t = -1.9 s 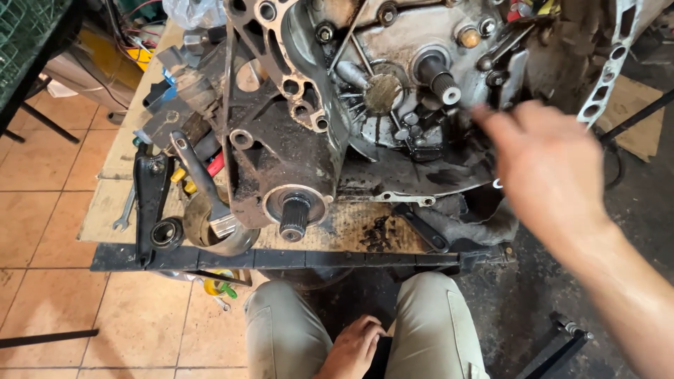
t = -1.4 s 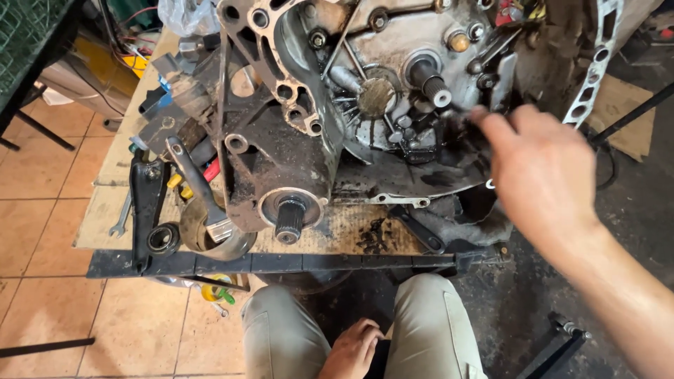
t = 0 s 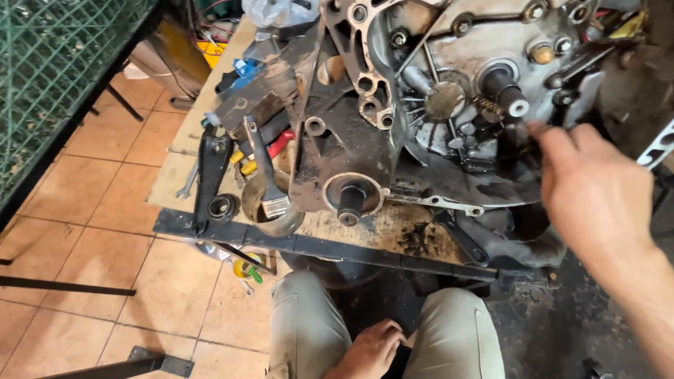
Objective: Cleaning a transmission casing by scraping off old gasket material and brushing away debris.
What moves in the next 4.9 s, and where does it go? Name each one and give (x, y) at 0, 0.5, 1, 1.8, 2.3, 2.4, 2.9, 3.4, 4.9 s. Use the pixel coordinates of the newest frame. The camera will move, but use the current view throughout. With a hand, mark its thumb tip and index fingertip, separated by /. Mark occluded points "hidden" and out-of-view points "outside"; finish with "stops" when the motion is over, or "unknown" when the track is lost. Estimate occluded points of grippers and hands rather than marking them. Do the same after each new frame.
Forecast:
black-handled wire brush: (512, 119) (503, 119) (506, 122) (516, 133) (511, 146) (504, 137) (503, 136) (521, 148) (521, 165)
right hand: (552, 153)/(536, 125) (547, 147)/(533, 125) (551, 160)/(531, 127) (574, 163)/(524, 146) (549, 164)/(523, 153) (542, 156)/(526, 141) (537, 160)/(524, 150) (556, 172)/(535, 161) (570, 187)/(534, 169)

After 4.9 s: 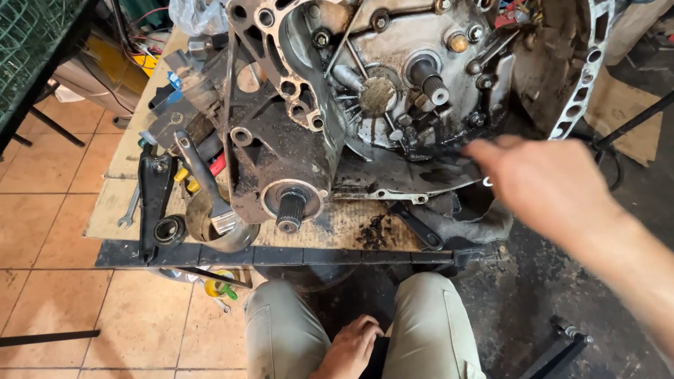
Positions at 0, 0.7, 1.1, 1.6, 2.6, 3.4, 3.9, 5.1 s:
black-handled wire brush: (448, 151) (466, 151) (435, 157) (465, 142) (349, 210) (338, 206) stops
dark grey rag: (469, 221) (469, 221) (469, 221) (469, 221) (469, 221) (581, 250) (578, 287) (505, 162)
left hand: (375, 339)/(381, 336) (375, 340)/(382, 336) (376, 339)/(384, 336) (384, 341)/(392, 337) (320, 221)/(326, 216) (529, 260)/(529, 248) (519, 265)/(518, 234) (383, 201)/(396, 213)
right hand: (499, 164)/(467, 152) (511, 166)/(483, 153) (494, 173)/(453, 153) (514, 163)/(475, 140) (495, 194)/(496, 192) outside/(660, 221) (642, 294)/(599, 269) (451, 186)/(442, 168)

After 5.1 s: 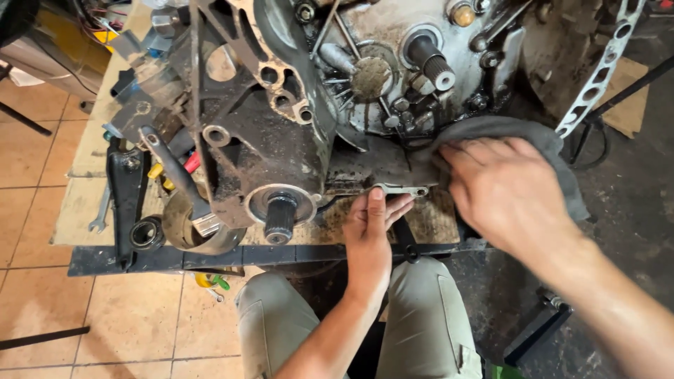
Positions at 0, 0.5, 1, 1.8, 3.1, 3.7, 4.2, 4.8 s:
dark grey rag: (505, 147) (505, 147) (512, 145) (470, 160) (428, 165) (426, 160) (431, 185) (449, 163)
left hand: (375, 194)/(390, 205) (373, 194)/(392, 199) (374, 196)/(392, 203) (345, 193)/(366, 197) (359, 208)/(362, 193) (330, 203)/(338, 190) (332, 212)/(337, 199) (321, 258)/(309, 217)
right hand: (449, 176)/(438, 156) (434, 176)/(426, 160) (469, 177)/(451, 172) (409, 187)/(402, 152) (381, 194)/(362, 187) (386, 200)/(363, 188) (360, 205)/(349, 189) (463, 172)/(441, 162)

